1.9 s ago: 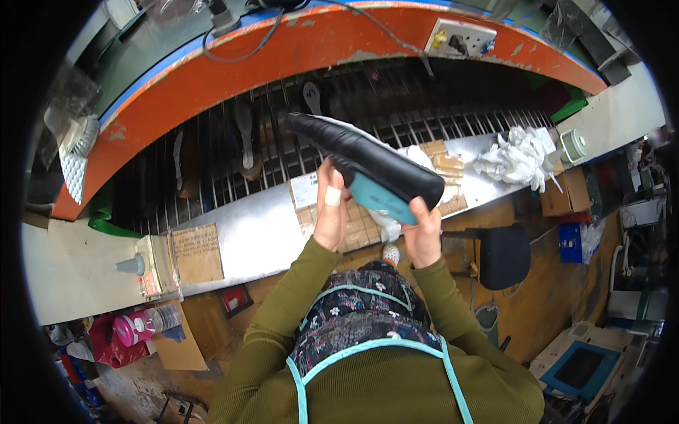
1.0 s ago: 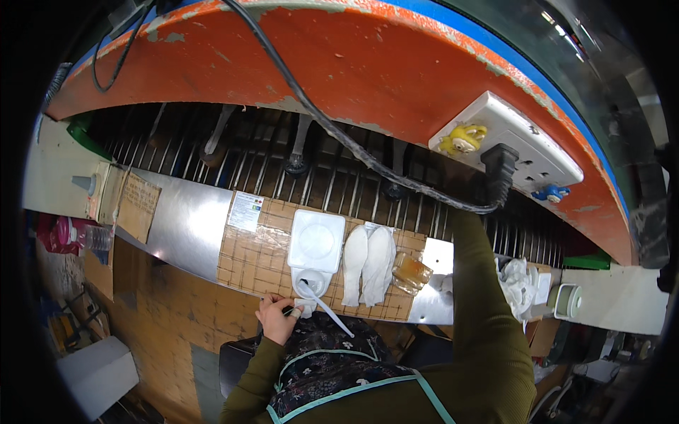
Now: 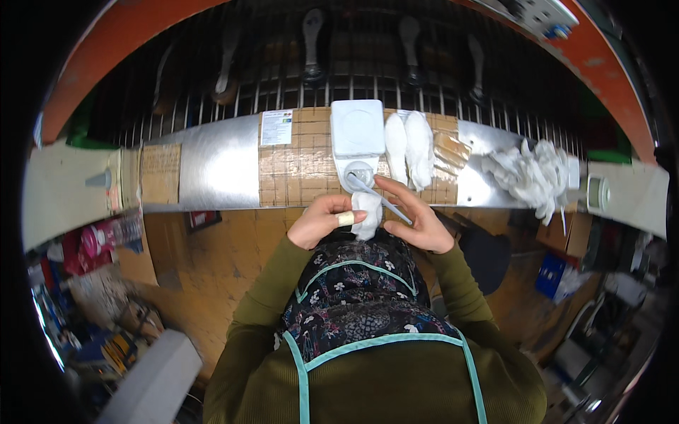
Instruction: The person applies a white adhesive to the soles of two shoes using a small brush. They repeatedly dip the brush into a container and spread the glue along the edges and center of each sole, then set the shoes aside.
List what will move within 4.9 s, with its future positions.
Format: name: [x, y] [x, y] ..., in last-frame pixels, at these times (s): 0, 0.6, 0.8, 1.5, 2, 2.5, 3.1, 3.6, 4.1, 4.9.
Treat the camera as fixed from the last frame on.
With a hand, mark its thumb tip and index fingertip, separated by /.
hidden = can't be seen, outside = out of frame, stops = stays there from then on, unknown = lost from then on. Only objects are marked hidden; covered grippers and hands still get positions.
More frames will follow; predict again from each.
small white cloth: [366, 214] [424, 206] [422, 177] [424, 150] [421, 151] [420, 141] [419, 148] stops
white glue brush: [384, 201] [384, 201] [384, 201] [384, 201] [384, 201] [384, 201] [376, 191] [374, 193] [369, 177] hidden
grey cone-shaped glue pot cap: [99, 180] [99, 180] [99, 180] [99, 180] [99, 180] [99, 180] [102, 181] [93, 180] [301, 181] [358, 177]
strip of masking tape: [345, 218] [402, 199] [398, 169] hidden hidden hidden hidden hidden [274, 187] [365, 225]
left hand: [363, 213]/[362, 217] [413, 201]/[416, 194] [400, 170]/[413, 161] [426, 127]/[447, 120] [401, 116]/[428, 127] [394, 105]/[417, 99] [98, 183]/[85, 197] [82, 174]/[74, 185] [281, 177]/[262, 155] [364, 215]/[319, 135]
right hand: [392, 224]/[382, 183] [438, 209]/[435, 200] [439, 197]/[439, 187] [419, 160]/[424, 155] [418, 183]/[416, 174] [420, 191]/[413, 173] [389, 217]/[397, 200] [386, 212]/[386, 203] [384, 197]/[383, 185] [378, 226]/[373, 214]

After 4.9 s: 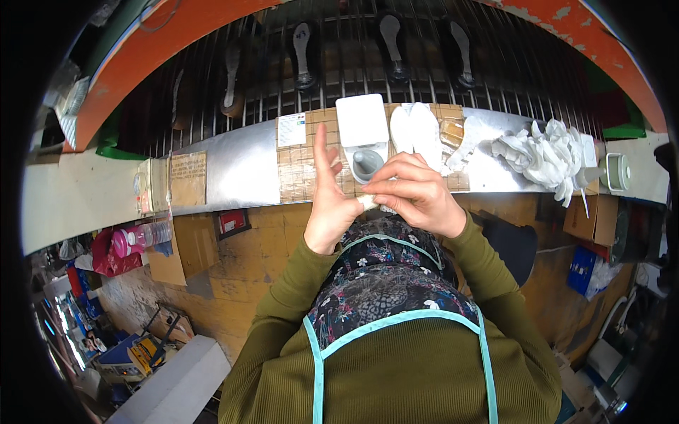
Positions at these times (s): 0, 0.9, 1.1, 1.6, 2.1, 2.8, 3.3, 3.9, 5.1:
strip of masking tape: [367, 201] [264, 269] [254, 236] [317, 294] [388, 165] [399, 172] [388, 95] hidden hidden
left hand: [368, 194]/[321, 124] [266, 277]/[242, 233] [263, 229]/[247, 152] [309, 325]/[316, 348] [398, 162]/[414, 135] [391, 197]/[408, 130] [292, 162]/[276, 137] [247, 272]/[237, 265] [126, 318]/[129, 315]
right hand: [378, 200]/[371, 188] [267, 229]/[264, 221] [271, 239]/[249, 229] [325, 197]/[328, 192] [367, 213]/[370, 197] [474, 123]/[460, 133] [388, 89]/[394, 94] [414, 76]/[420, 58] [122, 275]/[123, 274]

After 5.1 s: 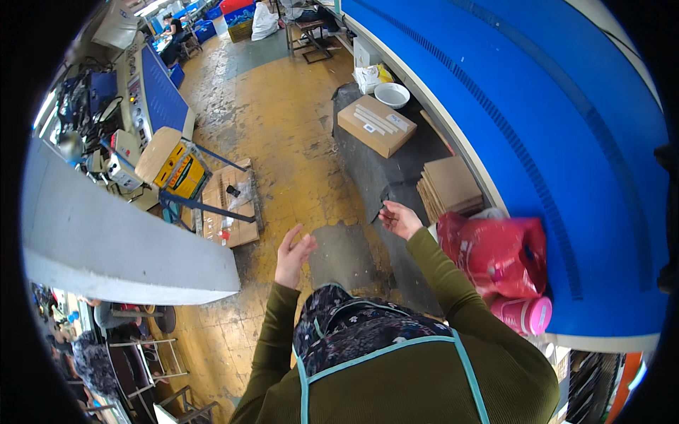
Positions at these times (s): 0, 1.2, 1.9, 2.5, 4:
taped cardboard box with barcode: [377, 125] [385, 103] [395, 102] [392, 106] [398, 86]
left hand: [306, 237]/[303, 227] [355, 119]/[338, 135] [361, 110]/[360, 130] [355, 118]/[353, 131] [374, 117]/[373, 126]
right hand: [390, 206]/[385, 203] [404, 154]/[405, 159] [379, 144]/[392, 146] [383, 159]/[397, 162] [388, 155]/[399, 155]

